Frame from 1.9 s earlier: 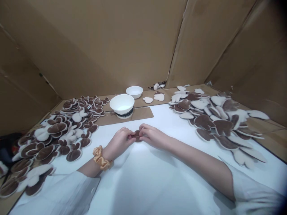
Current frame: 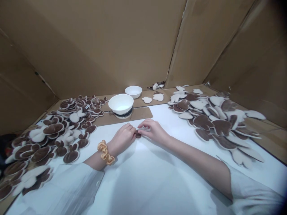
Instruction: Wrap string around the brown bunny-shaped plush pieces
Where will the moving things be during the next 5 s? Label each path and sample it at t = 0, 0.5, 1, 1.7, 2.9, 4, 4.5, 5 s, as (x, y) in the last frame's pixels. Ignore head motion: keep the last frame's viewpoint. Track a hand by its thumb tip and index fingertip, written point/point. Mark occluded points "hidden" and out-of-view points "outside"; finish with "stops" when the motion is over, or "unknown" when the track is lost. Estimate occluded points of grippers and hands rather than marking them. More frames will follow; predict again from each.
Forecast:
brown and white bunny plush piece: (138, 134) (137, 133) (136, 134) (135, 134) (136, 131) (141, 116) (125, 114) (128, 113)
left hand: (135, 134)/(136, 136) (135, 134)/(135, 136) (134, 134)/(133, 138) (134, 134)/(134, 137) (132, 127)/(133, 126) (127, 124)/(126, 120) (126, 128)/(126, 129) (119, 144)/(120, 143)
right hand: (139, 132)/(138, 130) (138, 135)/(137, 134) (136, 136)/(137, 138) (136, 134)/(137, 136) (140, 130)/(140, 132) (145, 117)/(144, 120) (126, 115)/(126, 117) (131, 115)/(130, 117)

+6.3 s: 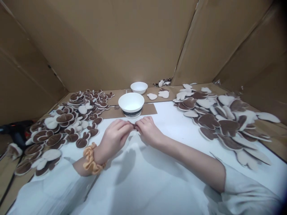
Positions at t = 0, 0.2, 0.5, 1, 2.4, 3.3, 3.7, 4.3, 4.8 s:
brown and white bunny plush piece: (135, 127) (129, 129) (134, 124) (134, 121) (129, 132) (139, 120) (141, 123) (141, 132) (142, 130)
left hand: (130, 129)/(132, 131) (126, 121)/(128, 123) (131, 133)/(134, 133) (129, 128)/(131, 130) (130, 128)/(130, 131) (135, 127)/(137, 127) (139, 129)/(141, 127) (144, 126)/(142, 130) (136, 123)/(138, 128)
right hand: (137, 126)/(137, 128) (134, 130)/(133, 130) (138, 124)/(137, 127) (138, 122)/(137, 124) (135, 132)/(133, 132) (143, 123)/(143, 125) (146, 124)/(146, 129) (147, 132)/(144, 133) (150, 126)/(147, 128)

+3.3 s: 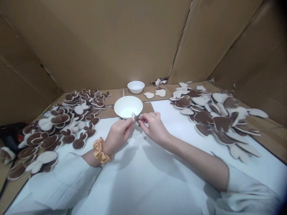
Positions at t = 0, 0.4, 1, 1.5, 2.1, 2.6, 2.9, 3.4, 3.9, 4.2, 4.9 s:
brown and white bunny plush piece: (136, 119) (138, 122) (138, 130) (140, 129) (142, 118) (153, 118) (157, 130) (155, 115) (151, 130) (153, 123) (151, 132)
left hand: (132, 126)/(134, 126) (137, 128)/(138, 126) (141, 124)/(140, 129) (134, 122)/(135, 127) (140, 124)/(138, 128) (152, 124)/(151, 127) (152, 118)/(153, 122) (150, 126)/(152, 126) (150, 122)/(150, 123) (145, 120)/(147, 121) (149, 128)/(149, 130)
right hand: (140, 121)/(140, 124) (143, 123)/(144, 127) (144, 130)/(141, 132) (147, 125)/(144, 127) (151, 119)/(150, 120) (163, 120)/(161, 122) (167, 131)/(163, 131) (161, 115)/(160, 117) (157, 127)/(156, 129) (160, 124)/(158, 124) (156, 129)/(157, 130)

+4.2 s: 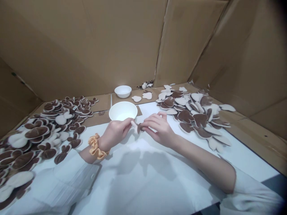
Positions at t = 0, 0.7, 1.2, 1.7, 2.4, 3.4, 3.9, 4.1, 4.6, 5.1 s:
brown and white bunny plush piece: (138, 127) (138, 135) (138, 130) (140, 127) (138, 135) (151, 118) (147, 116) (145, 120) (139, 128) (138, 134)
white bowl with dark string wound around its base: (123, 112) (123, 112) (123, 112) (123, 112) (123, 112) (123, 112) (123, 112) (116, 116) (116, 107) (116, 107)
left hand: (130, 125)/(133, 125) (136, 132)/(135, 134) (137, 127)/(137, 129) (137, 135)/(138, 135) (138, 131)/(137, 138) (136, 133)/(140, 134) (128, 142)/(135, 132) (120, 128)/(121, 122) (127, 122)/(127, 115) (134, 128)/(133, 137)
right hand: (144, 127)/(142, 128) (142, 132)/(143, 133) (143, 129)/(142, 130) (144, 127)/(144, 130) (143, 133)/(140, 133) (149, 118)/(151, 121) (149, 115)/(147, 114) (146, 119)/(144, 117) (140, 127)/(139, 125) (137, 137)/(137, 133)

